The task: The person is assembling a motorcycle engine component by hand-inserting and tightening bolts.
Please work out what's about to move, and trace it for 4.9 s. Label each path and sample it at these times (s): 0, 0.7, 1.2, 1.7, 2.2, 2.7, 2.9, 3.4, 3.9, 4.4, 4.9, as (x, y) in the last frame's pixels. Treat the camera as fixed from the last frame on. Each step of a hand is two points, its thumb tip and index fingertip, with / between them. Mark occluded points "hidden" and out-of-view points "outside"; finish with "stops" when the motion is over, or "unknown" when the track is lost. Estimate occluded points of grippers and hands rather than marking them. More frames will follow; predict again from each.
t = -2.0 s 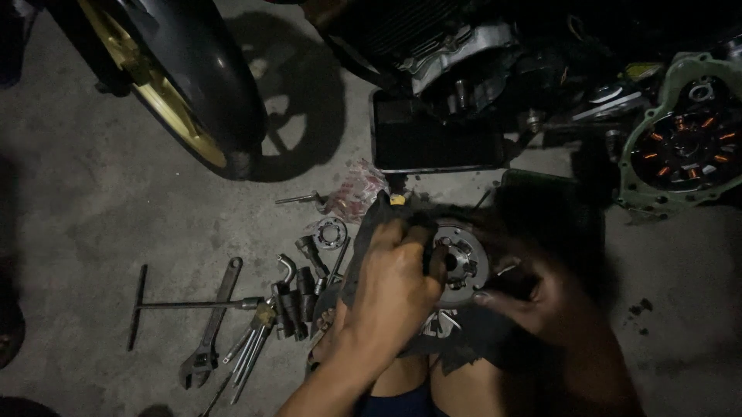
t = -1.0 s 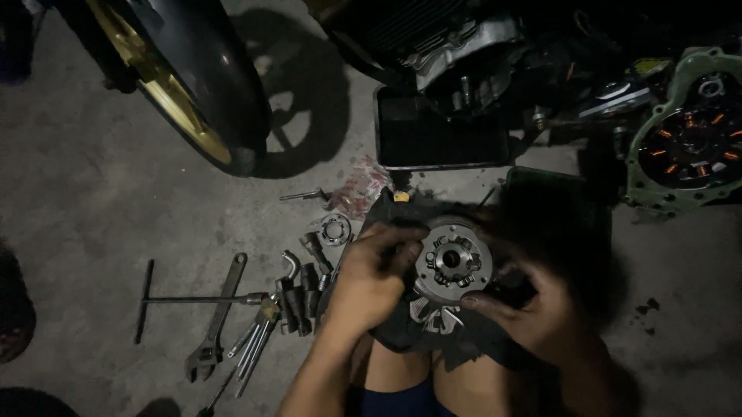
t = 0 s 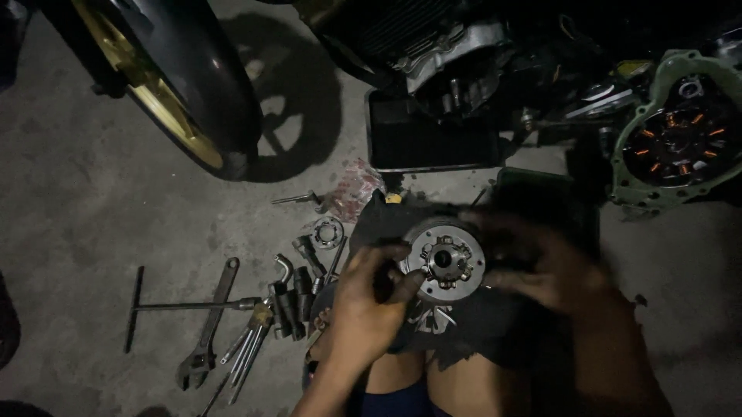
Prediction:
left hand: (415, 284)/(406, 257) (433, 257)/(420, 232) (431, 259)/(436, 236) (442, 252)/(443, 239) (436, 251)/(436, 223) (432, 253)/(437, 219) (432, 256)/(436, 222) (431, 255)/(436, 222) (428, 258)/(438, 219) (435, 258)/(440, 222) (435, 257)/(439, 222)
right hand: (488, 287)/(472, 221) (493, 302)/(496, 287) (511, 296)/(515, 285) (473, 259)/(485, 241) (457, 247)/(454, 231) (455, 233)/(447, 227) (456, 256)/(450, 250) (458, 249)/(455, 236) (461, 252)/(465, 224) (450, 255)/(452, 234) (443, 248)/(453, 226)

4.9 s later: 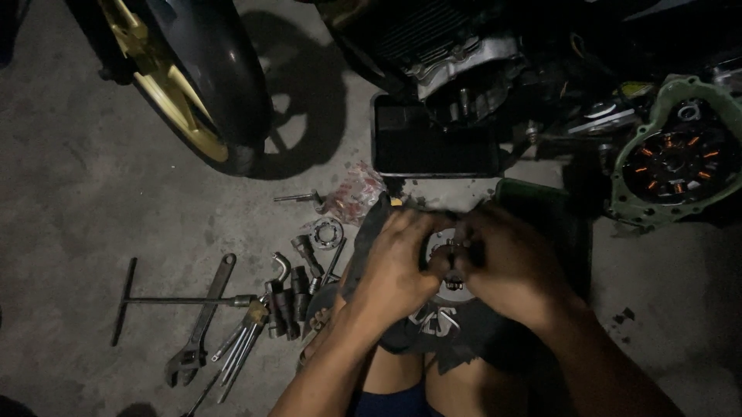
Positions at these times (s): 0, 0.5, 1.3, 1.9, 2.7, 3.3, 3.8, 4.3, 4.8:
left hand: (446, 260)/(450, 225) (445, 259)/(451, 225) (446, 256)/(451, 245) (443, 258)/(449, 229) (440, 261)/(449, 238) (437, 285)/(449, 243) (448, 310)/(455, 236) (442, 302)/(456, 232) (434, 305)/(454, 234)
right hand: (451, 252)/(459, 231) (454, 251)/(471, 232) (470, 259)/(469, 230) (458, 250)/(470, 252) (507, 287)/(519, 257) (457, 310)/(485, 265) (465, 308)/(477, 267) (448, 279)/(452, 266) (443, 288)/(444, 268)

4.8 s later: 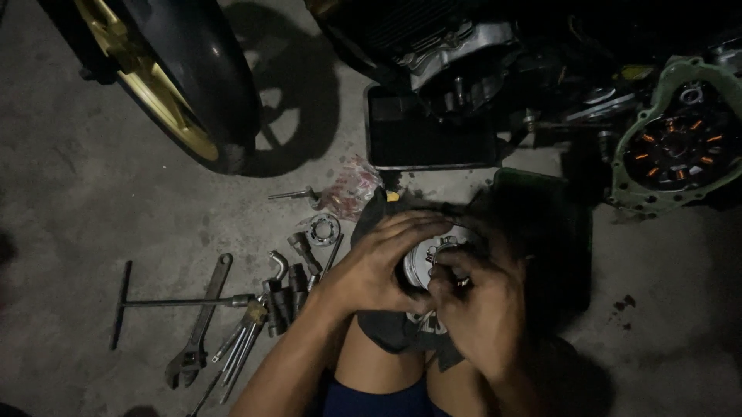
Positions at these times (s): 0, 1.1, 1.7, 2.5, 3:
left hand: (429, 299)/(447, 226) (430, 300)/(449, 245) (442, 302)/(446, 242) (448, 293)/(450, 237) (451, 293)/(444, 239)
right hand: (438, 282)/(438, 261) (437, 280)/(438, 260) (461, 255)/(474, 247) (472, 261)/(487, 232) (495, 272)/(494, 246)

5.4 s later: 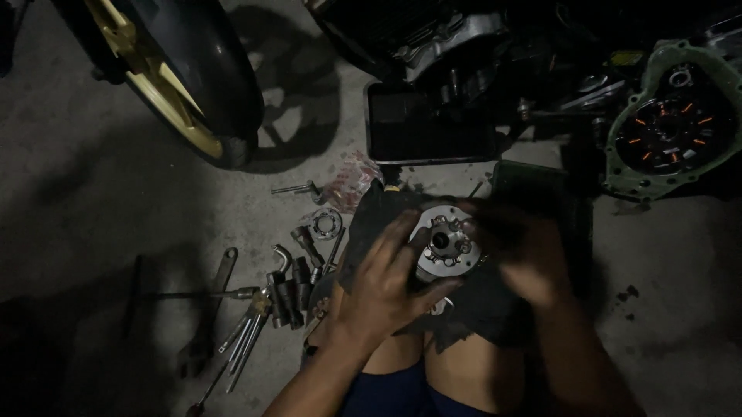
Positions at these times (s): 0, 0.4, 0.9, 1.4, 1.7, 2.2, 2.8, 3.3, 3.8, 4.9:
left hand: (459, 275)/(429, 230) (451, 276)/(428, 239) (449, 284)/(426, 213) (443, 286)/(424, 210) (443, 286)/(424, 210) (440, 285)/(424, 211) (436, 287)/(424, 210) (436, 293)/(425, 223) (431, 298)/(423, 230) (436, 291)/(413, 245)
right hand: (527, 255)/(523, 227) (482, 234)/(466, 201) (478, 209)/(483, 194) (486, 273)/(490, 256) (485, 275)/(487, 261) (494, 276)/(498, 263) (473, 289)/(483, 267) (492, 283)/(495, 270) (449, 242)/(454, 221) (439, 237)/(438, 228)

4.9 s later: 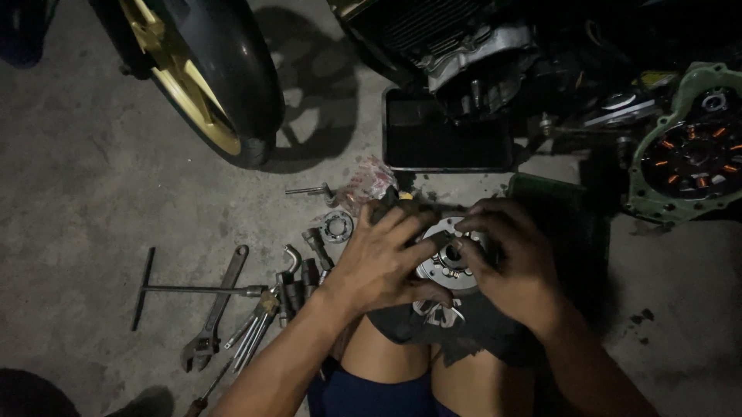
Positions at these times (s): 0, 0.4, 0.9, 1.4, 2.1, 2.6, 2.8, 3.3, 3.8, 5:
left hand: (454, 296)/(434, 248) (449, 289)/(440, 245) (449, 291)/(442, 243) (454, 290)/(434, 249) (451, 288)/(441, 247) (451, 289)/(439, 245) (451, 288)/(438, 247) (455, 298)/(442, 238) (445, 294)/(439, 240) (458, 253)/(466, 244)
right hand: (459, 241)/(459, 232) (460, 243)/(448, 234) (465, 242)/(447, 238) (460, 248)/(448, 241) (450, 248)/(450, 240) (456, 249)/(447, 237) (455, 251)/(446, 235) (464, 245)/(460, 227) (454, 245)/(449, 231) (476, 233)/(475, 221)

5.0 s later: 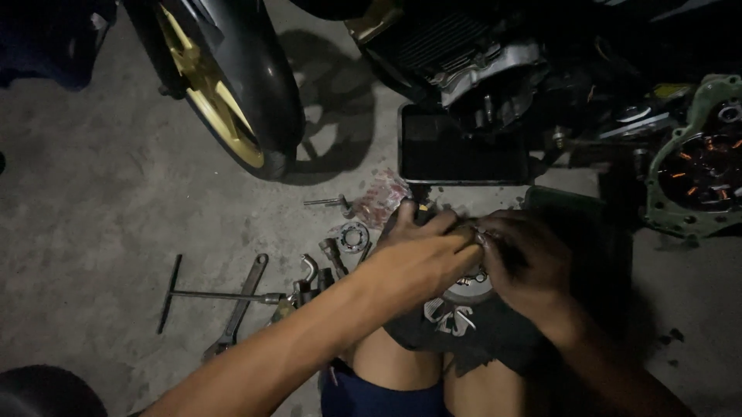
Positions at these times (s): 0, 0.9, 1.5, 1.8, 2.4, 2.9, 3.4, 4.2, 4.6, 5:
left hand: (461, 259)/(469, 251) (453, 305)/(436, 226) (462, 302)/(440, 228) (452, 312)/(441, 226) (449, 299)/(478, 249) (456, 273)/(500, 239) (446, 296)/(474, 226) (455, 306)/(431, 261) (449, 302)/(448, 250) (438, 283)/(443, 249)
right hand: (479, 240)/(478, 228) (470, 242)/(463, 232) (463, 258)/(446, 245) (487, 264)/(498, 241) (488, 266)/(496, 246) (495, 264)/(497, 238) (469, 258)/(476, 238) (476, 251)/(477, 235) (477, 248)/(479, 234) (480, 247)/(481, 235)

